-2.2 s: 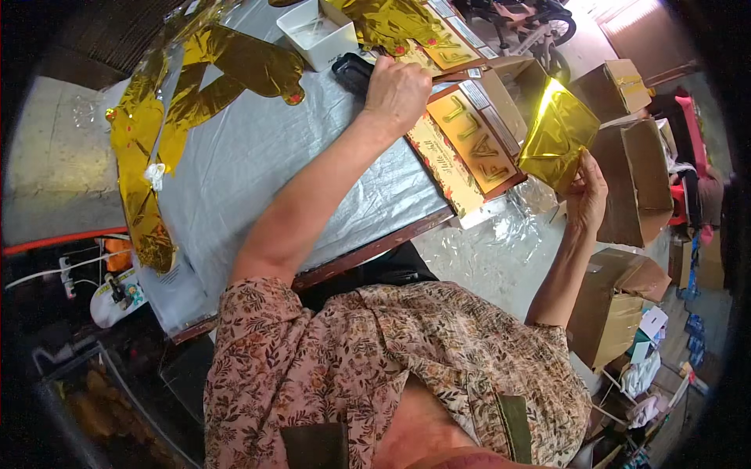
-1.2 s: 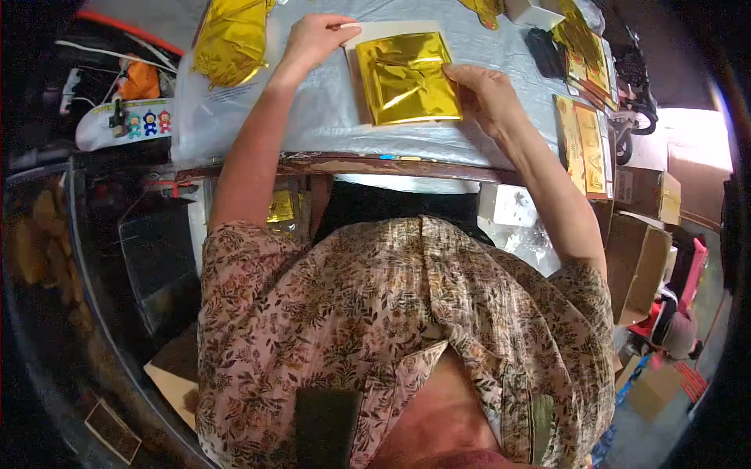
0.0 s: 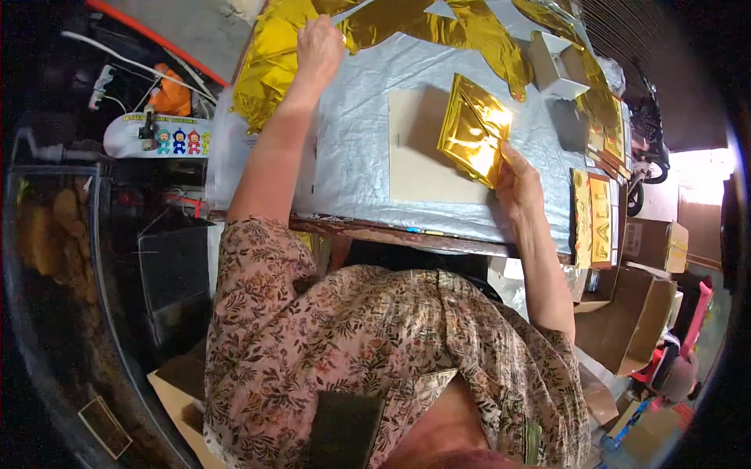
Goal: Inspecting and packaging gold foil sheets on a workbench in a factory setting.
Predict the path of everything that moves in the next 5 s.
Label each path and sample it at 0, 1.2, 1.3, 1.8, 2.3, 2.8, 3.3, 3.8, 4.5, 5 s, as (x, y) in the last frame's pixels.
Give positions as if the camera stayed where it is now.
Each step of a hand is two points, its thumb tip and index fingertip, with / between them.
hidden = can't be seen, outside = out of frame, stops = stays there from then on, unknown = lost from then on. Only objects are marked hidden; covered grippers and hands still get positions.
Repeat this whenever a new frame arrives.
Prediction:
folded gold foil balloon: (474, 129) (497, 125) (501, 128) (510, 126) (481, 131) (475, 129) (490, 132) (464, 137) (449, 149) (448, 154)
left hand: (338, 35)/(338, 35) (358, 87)/(356, 78) (337, 75)/(334, 71) (343, 29)/(347, 20) (417, 143)/(413, 134) (426, 143)/(420, 108) (405, 169)/(399, 120) (411, 165)/(400, 113) (432, 173)/(436, 120) (450, 185)/(464, 133)
right hand: (507, 142)/(496, 142) (523, 140)/(509, 135) (526, 144)/(514, 138) (533, 144)/(521, 140) (511, 140)/(502, 139) (510, 137)/(498, 135) (516, 147)/(501, 143) (498, 143)/(485, 143) (482, 146)/(477, 152) (482, 146)/(475, 152)

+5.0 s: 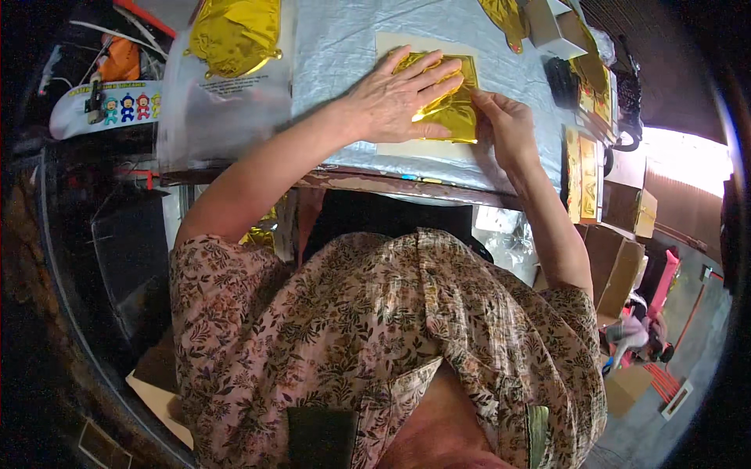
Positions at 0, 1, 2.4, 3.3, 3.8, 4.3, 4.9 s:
folded gold foil balloon: (439, 98) (429, 94) (429, 99) (423, 100) (406, 101) (421, 100) (438, 100)
left hand: (441, 132)/(459, 77) (397, 101)/(402, 50) (431, 124)/(461, 74) (428, 125)/(450, 76) (411, 119)/(429, 70) unknown
right hand: (477, 92)/(467, 99) (459, 114)/(464, 81) (445, 123)/(454, 82) (531, 11)/(542, 12) (547, 35)/(551, 30) (573, 50)/(582, 49) (563, 113)/(565, 107)

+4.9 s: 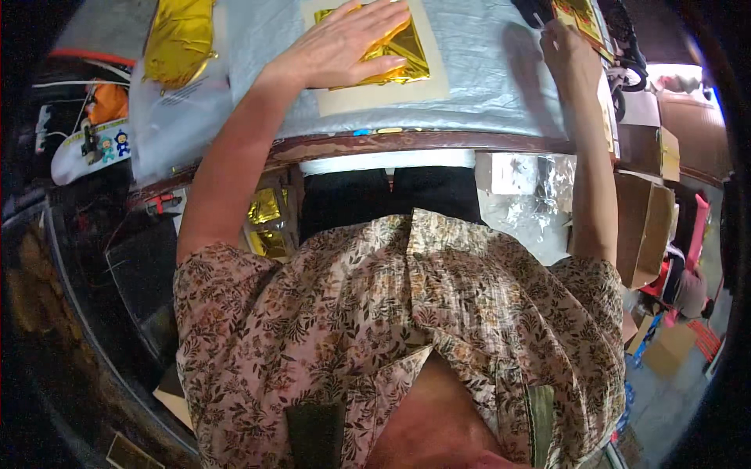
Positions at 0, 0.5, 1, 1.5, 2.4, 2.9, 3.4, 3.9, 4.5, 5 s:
thin translucent straw: (540, 22) (390, 93) (398, 92) (397, 91) (397, 94) (393, 90) (416, 92) (410, 93) (415, 88) (426, 92)
right hand: (542, 36)/(543, 29) (419, 107)/(415, 96) (422, 106)/(419, 94) (418, 107)/(415, 94) (419, 112)/(419, 103) (413, 108)/(411, 96) (440, 110)/(435, 99) (437, 112)/(432, 100) (433, 103)/(429, 92) (449, 113)/(446, 103)

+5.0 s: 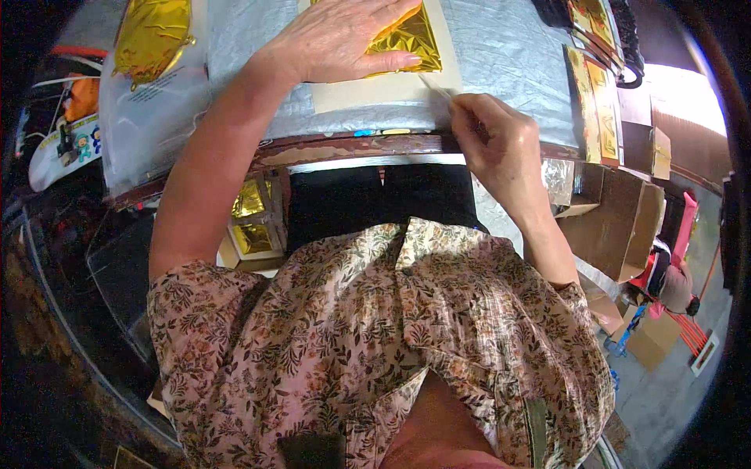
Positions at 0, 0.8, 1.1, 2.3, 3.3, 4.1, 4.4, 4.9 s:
thin translucent straw: (437, 88) (439, 83) (430, 73) (432, 99) outside outside outside outside
left hand: (411, 61)/outside (409, 65)/outside (411, 65)/outside (411, 88)/(432, 14) (411, 80)/(423, 24) (412, 84)/(425, 25) stops
right hand: (460, 113)/(458, 102) (467, 107)/(463, 93) (462, 104)/(451, 82) (452, 104)/(457, 97) outside outside outside outside

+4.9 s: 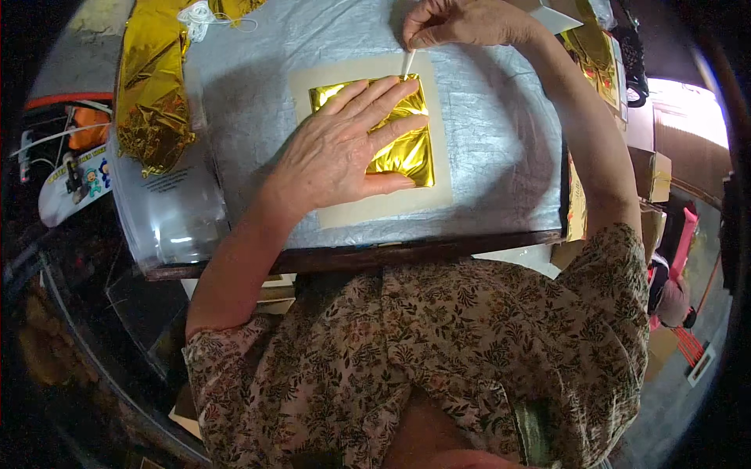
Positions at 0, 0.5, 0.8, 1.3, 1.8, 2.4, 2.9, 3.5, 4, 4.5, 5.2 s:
folded gold foil balloon: (383, 138) (383, 134) (389, 132) (396, 129) (387, 125) (440, 111) (536, 111) (496, 97) (475, 112) (496, 114) (469, 131)
beige cardboard backing card: (372, 140) (372, 140) (372, 140) (372, 140) (381, 132) (432, 143) (477, 172) (484, 117) (464, 134) (489, 138) (472, 154)
clear plastic bag: hidden hidden hidden hidden hidden hidden hidden (176, 210) (186, 197) (282, 154) (324, 130)
left hand: (407, 178)/(426, 118) (404, 172)/(421, 114) (410, 166)/(425, 105) (418, 165)/(425, 84) (412, 167)/(425, 87) (356, 123)/(382, 123) (464, 156)/(471, 143) (213, 206)/(209, 192) (188, 185)/(183, 177) (285, 109)/(281, 102) (350, 144)/(316, 120)
right hand: (417, 47)/(411, 48) (544, 71)/(539, 54) (468, 113)/(468, 101) (437, 101)/(440, 108) (427, 113)/(425, 109) (480, 122)/(458, 105) (529, 113)/(504, 117) (530, 132)/(517, 109) (513, 137)/(499, 117) (535, 142)/(524, 129) (515, 141)/(507, 135)

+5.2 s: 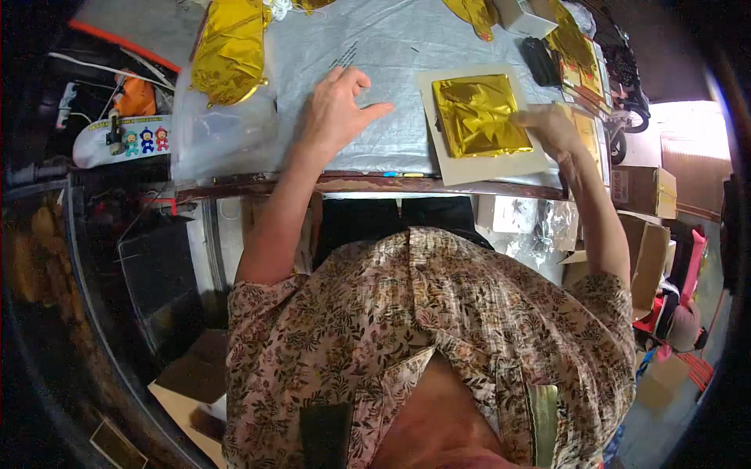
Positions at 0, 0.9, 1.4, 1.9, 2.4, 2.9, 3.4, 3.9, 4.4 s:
folded gold foil balloon: (480, 115) (452, 98) (451, 93) (442, 94) (455, 85) (446, 84) (427, 84) (410, 75) (427, 67)
beige cardboard backing card: (481, 123) (452, 106) (453, 102) (443, 103) (456, 93) (446, 91) (427, 93) (407, 84) (420, 69)
clear plastic bag: (370, 88) (365, 100) (358, 96) (357, 92) (367, 86) (361, 84) (350, 85) (341, 78) (319, 45)
left hand: (387, 107)/(363, 87) (384, 101)/(367, 84) (384, 102)/(365, 97) (376, 97)/(360, 99) (399, 105)/(380, 110) (398, 106)/(379, 110) (389, 101)/(377, 104) (390, 96)/(376, 99) (319, 70)/(356, 56)
right hand: (517, 120)/(511, 119) (489, 103)/(479, 103) (487, 98)/(478, 99) (476, 97)/(473, 95) (489, 89)/(486, 90) (479, 89)/(486, 97) (461, 88)/(470, 94) (442, 87)/(445, 91) (476, 93)/(461, 88)

